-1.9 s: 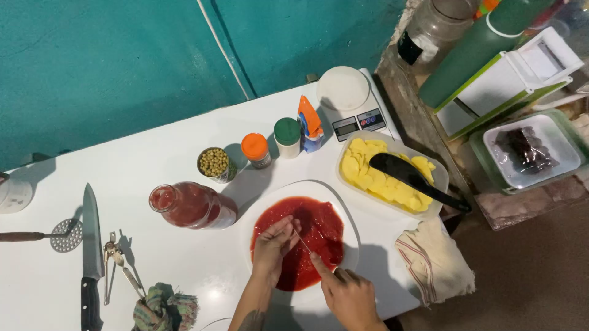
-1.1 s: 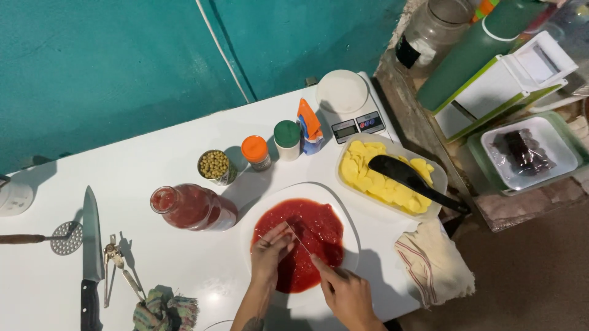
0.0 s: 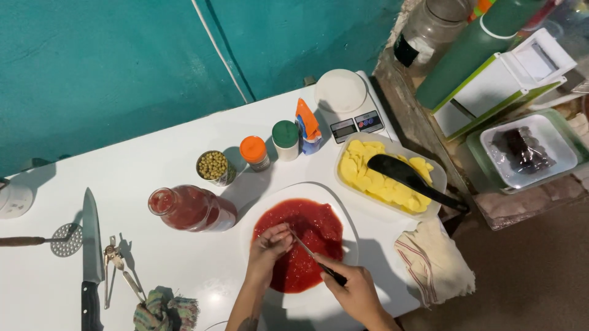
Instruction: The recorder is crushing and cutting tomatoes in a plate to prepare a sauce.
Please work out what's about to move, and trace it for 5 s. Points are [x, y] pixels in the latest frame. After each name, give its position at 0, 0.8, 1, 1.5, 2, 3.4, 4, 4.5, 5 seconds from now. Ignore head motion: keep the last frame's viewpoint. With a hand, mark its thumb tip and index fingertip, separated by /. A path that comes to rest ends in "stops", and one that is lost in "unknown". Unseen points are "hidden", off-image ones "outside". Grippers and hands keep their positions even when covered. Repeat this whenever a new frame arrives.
small black-handled knife: [316, 257] [317, 258] [318, 266] [322, 258] [315, 269] [306, 253] [300, 258] stops
peeled red tomato chunks: [289, 234] [299, 241] [299, 241] [299, 241] [299, 241] [286, 242] [283, 243] [277, 251] [272, 254]
left hand: [288, 240]/[286, 226] [282, 240]/[276, 217] [281, 238]/[281, 218] [281, 237]/[280, 221] [251, 230]/[254, 214] [281, 255]/[281, 239] [285, 261]/[274, 239] [278, 262]/[266, 246] [276, 273]/[263, 246]
right hand: [322, 275]/[317, 254] [328, 280]/[322, 254] [327, 283]/[320, 262] [334, 278]/[327, 255] [323, 286]/[320, 265] [319, 281]/[311, 256] [314, 285]/[303, 259] [309, 280]/[300, 255] [314, 284]/[303, 261]

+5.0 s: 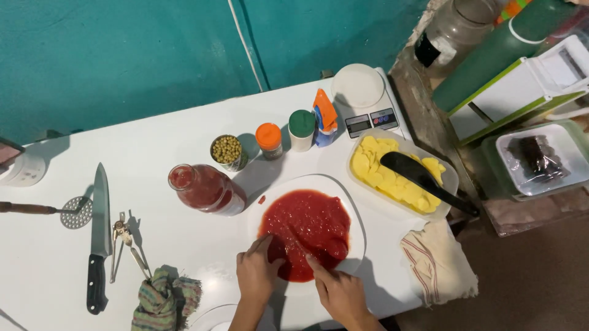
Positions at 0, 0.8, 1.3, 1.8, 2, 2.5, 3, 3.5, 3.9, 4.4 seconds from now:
small black-handled knife: [306, 251] [303, 260] [329, 262] [331, 260] [334, 269] [335, 259] [324, 244] [332, 244] [327, 242] [326, 247]
peeled red tomato chunks: [279, 244] [285, 248] [286, 250] [314, 233] [314, 233] [315, 223] stops
left hand: [281, 263]/[271, 236] [286, 262]/[277, 240] [289, 265]/[279, 240] [310, 238]/[315, 222] [330, 230]/[345, 224] [312, 228]/[312, 214] [307, 226]/[306, 221] [311, 229]/[310, 212] [311, 229]/[308, 218] [308, 226]/[306, 220]
right hand: [319, 277]/[309, 254] [317, 287]/[307, 262] [339, 294]/[334, 265] [340, 292]/[337, 263] [344, 301]/[342, 275] [341, 288]/[341, 259] [327, 267]/[328, 245] [338, 271]/[338, 244] [331, 271]/[331, 245] [334, 275]/[330, 247]

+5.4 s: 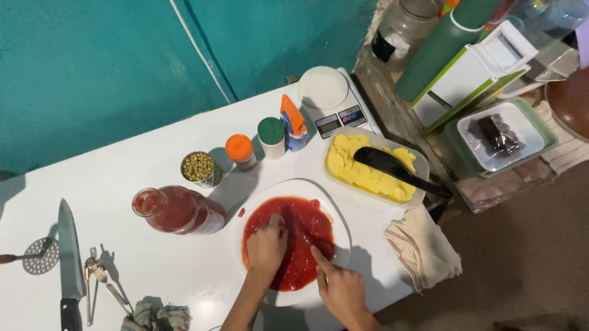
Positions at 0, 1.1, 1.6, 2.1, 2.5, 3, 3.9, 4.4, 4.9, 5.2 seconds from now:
small black-handled knife: [309, 243] [305, 244] [313, 242] [310, 253] [312, 241] [309, 242] [303, 245] [302, 247] [309, 254] [325, 277]
peeled red tomato chunks: [288, 227] [287, 224] [291, 223] [296, 225] [295, 225] [292, 225] [286, 223] [287, 223] [303, 225] [313, 221]
left hand: [284, 230]/[279, 224] [282, 228]/[279, 219] [287, 229]/[285, 213] [292, 228]/[293, 216] [300, 237]/[290, 217] [293, 231]/[286, 217] [280, 225]/[278, 220] [279, 226]/[278, 220] [297, 228]/[308, 214] [314, 239]/[326, 233]
right hand: [319, 270]/[313, 243] [317, 269]/[309, 245] [322, 269]/[317, 244] [320, 283]/[314, 254] [323, 268]/[315, 240] [320, 269]/[312, 242] [315, 267]/[305, 244] [316, 271]/[305, 246] [320, 284]/[313, 255] [338, 303]/[333, 278]

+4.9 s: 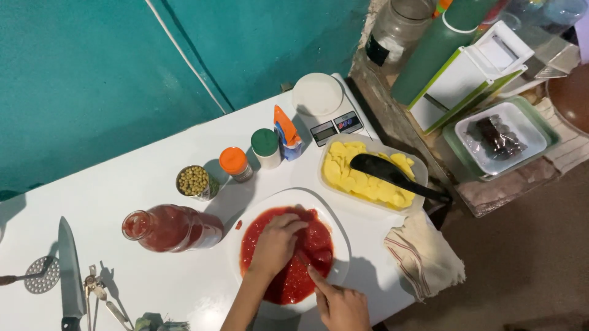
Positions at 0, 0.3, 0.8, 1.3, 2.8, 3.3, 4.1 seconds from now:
small black-handled knife: [307, 264] [325, 286] [323, 263] [314, 252] [306, 252] [306, 251] [316, 248]
left hand: [294, 239]/[304, 224] [312, 249]/[323, 242] [303, 252]/[303, 229] [296, 249]/[298, 242] [290, 242]/[290, 241] [289, 244]/[288, 243] [293, 245]/[303, 227]
right hand: [319, 294]/[311, 265] [339, 312]/[334, 286] [336, 292]/[329, 263] [324, 285]/[317, 253] [318, 277]/[309, 253] [321, 277]/[311, 252] [326, 275]/[318, 250]

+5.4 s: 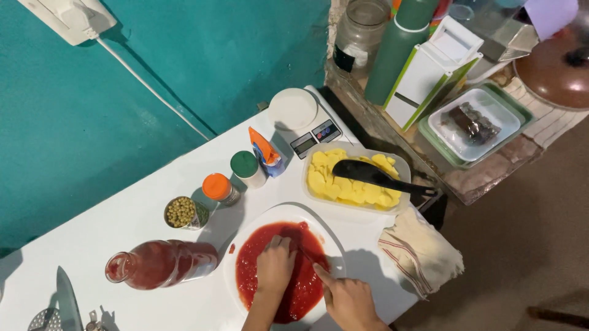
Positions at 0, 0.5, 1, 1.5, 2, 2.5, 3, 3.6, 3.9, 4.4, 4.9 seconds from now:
small black-handled knife: [311, 260] [310, 261] [307, 262] [306, 264] [303, 265] [303, 265] [306, 266] [301, 269] [308, 264] [309, 264] [315, 258]
left hand: [294, 252]/[288, 244] [296, 263]/[289, 243] [291, 252]/[285, 249] [289, 257]/[283, 248] [287, 256]/[282, 254] [287, 256]/[281, 257] [287, 258]/[284, 254] [282, 255]/[281, 254] [280, 254]/[280, 251] [291, 258]/[291, 242] [298, 257]/[298, 229]
right hand: [326, 287]/[315, 261] [326, 288]/[316, 262] [323, 289]/[311, 262] [322, 291]/[309, 263] [319, 292]/[306, 264] [320, 292]/[307, 265] [322, 293]/[310, 266] [319, 297]/[306, 269] [322, 293]/[312, 263] [322, 294]/[312, 266] [325, 286]/[317, 260]

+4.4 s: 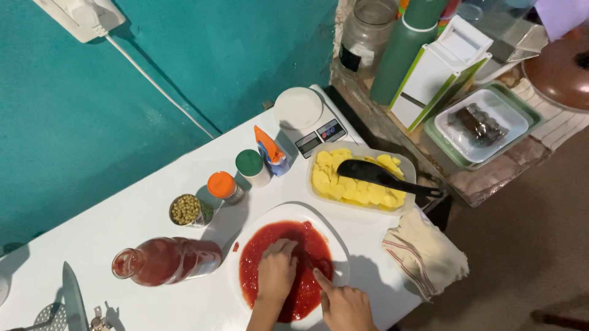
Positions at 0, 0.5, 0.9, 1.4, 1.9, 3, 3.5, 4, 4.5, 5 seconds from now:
small black-handled knife: [312, 266] [318, 260] [328, 251] [305, 264] [305, 263] [331, 272] [326, 269] [326, 266] [324, 270] [322, 273]
peeled red tomato chunks: [296, 250] [304, 242] [307, 241] [290, 250] [288, 247] [308, 260] [309, 256] [312, 258] [307, 259] [306, 259]
left hand: [295, 259]/[295, 243] [302, 258]/[302, 230] [307, 257]/[306, 227] [289, 253]/[285, 250] [277, 248]/[278, 240] [312, 265]/[303, 250] [309, 261]/[304, 249] [311, 263]/[307, 252] [307, 266]/[300, 252] [305, 265]/[299, 255]
right hand: [325, 296]/[315, 268] [329, 288]/[321, 261] [339, 280]/[330, 253] [322, 295]/[311, 266] [321, 289]/[309, 265] [344, 302]/[337, 273] [342, 299]/[331, 269] [342, 294]/[328, 268] [341, 299]/[328, 271] [338, 300]/[327, 276]

